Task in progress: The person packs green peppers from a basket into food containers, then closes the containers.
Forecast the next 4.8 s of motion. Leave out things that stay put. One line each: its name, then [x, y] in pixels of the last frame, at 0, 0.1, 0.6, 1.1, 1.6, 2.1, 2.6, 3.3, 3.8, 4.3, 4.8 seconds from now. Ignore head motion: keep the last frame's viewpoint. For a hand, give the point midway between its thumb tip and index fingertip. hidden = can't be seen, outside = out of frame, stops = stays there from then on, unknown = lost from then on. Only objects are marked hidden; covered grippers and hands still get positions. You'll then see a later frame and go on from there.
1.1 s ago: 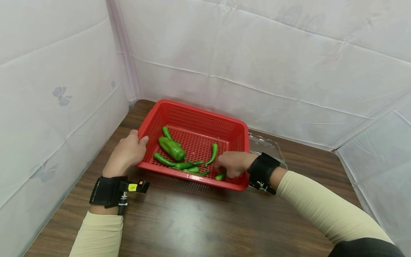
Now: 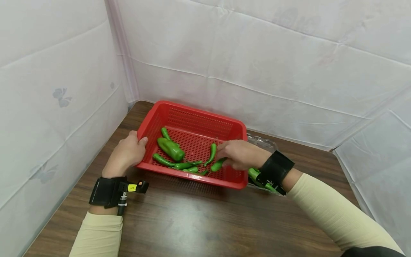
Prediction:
slender green pepper: [218, 165] [218, 165] [218, 165] [224, 152] [249, 143] [268, 153] [271, 163] stops
right hand: [214, 166] [214, 165] [216, 161] [222, 154] [244, 148] [264, 157] [267, 164] [265, 164] [264, 164] [264, 164] [265, 161]

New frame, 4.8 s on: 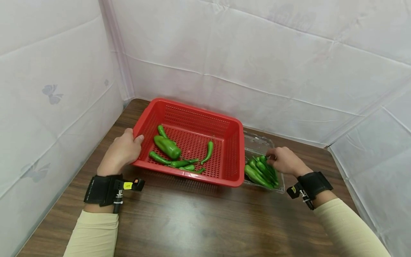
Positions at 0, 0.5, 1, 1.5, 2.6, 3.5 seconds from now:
right hand: [262, 159] [260, 162] [259, 159] [260, 159] [252, 145] [199, 143]

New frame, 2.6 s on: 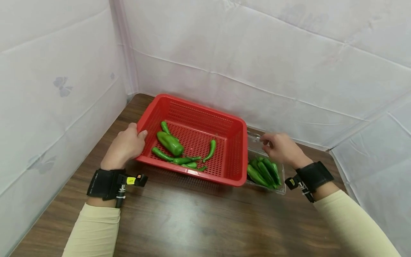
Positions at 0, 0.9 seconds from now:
right hand: [255, 145] [202, 141]

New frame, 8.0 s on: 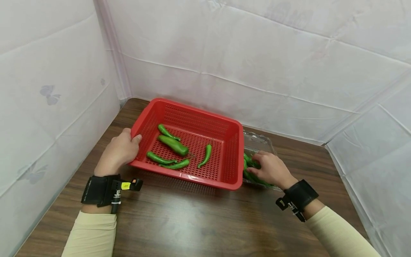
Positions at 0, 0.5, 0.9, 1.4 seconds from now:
slender green pepper: [251, 162] [251, 162] [257, 168] hidden
right hand: [245, 168] [243, 166] [248, 147] [212, 137]

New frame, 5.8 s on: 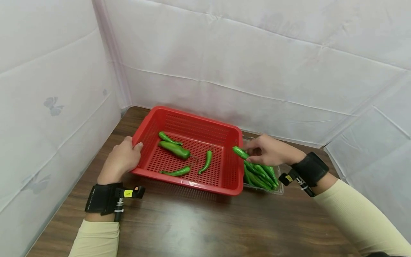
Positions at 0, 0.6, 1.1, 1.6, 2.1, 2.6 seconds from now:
curved green pepper: [245, 156] [255, 173] [252, 181] stops
right hand: [240, 161] [250, 177] [250, 185] [247, 183] [248, 169] [230, 148]

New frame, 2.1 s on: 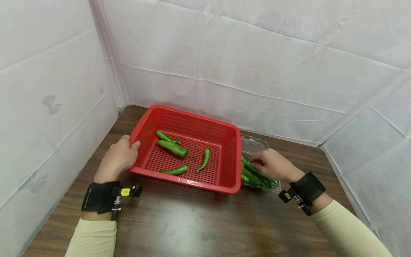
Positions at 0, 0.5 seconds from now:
right hand: [245, 167] [228, 147]

